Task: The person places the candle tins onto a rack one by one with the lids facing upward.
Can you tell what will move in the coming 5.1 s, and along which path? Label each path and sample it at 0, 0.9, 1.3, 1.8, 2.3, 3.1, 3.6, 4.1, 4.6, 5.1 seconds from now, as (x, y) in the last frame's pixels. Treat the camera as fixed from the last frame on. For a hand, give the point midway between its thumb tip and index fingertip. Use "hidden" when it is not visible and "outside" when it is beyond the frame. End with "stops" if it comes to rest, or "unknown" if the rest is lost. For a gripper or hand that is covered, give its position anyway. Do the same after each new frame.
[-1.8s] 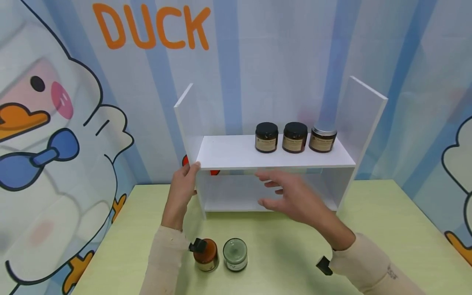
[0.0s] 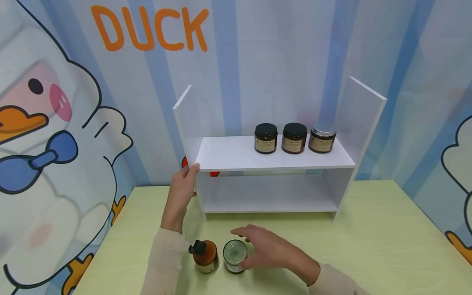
green candle jar with black lid and white label: (235, 256) (235, 257) (235, 257) (240, 256) (242, 256) (244, 257) (246, 258) (253, 261) stops
right hand: (234, 241) (229, 248) (230, 249) (233, 249) (236, 250) (240, 251) (242, 251) (252, 252) (254, 254) (256, 255)

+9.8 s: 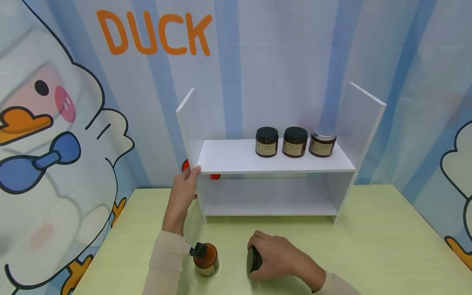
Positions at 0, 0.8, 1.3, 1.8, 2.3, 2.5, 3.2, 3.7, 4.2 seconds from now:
right hand: (248, 253) (250, 245) (251, 245) (256, 245) stops

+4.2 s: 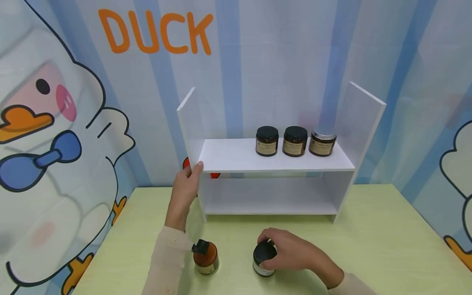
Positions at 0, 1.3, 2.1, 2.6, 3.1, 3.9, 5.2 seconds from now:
green candle jar with black lid and white label: (265, 259) (265, 260) (265, 257) (266, 252) (264, 245) (262, 230) (261, 200)
right hand: (257, 246) (254, 253) (258, 244) (259, 240) (257, 230) (254, 217) (253, 189)

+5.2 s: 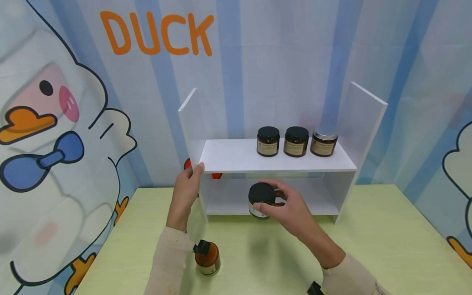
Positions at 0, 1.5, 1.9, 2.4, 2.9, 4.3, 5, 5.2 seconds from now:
green candle jar with black lid and white label: (262, 201) (260, 174) (258, 171) (256, 166) (256, 164) (248, 158) (246, 156) (244, 155)
right hand: (254, 189) (255, 165) (253, 161) (251, 157) (250, 155) (243, 149) (237, 149) (236, 148)

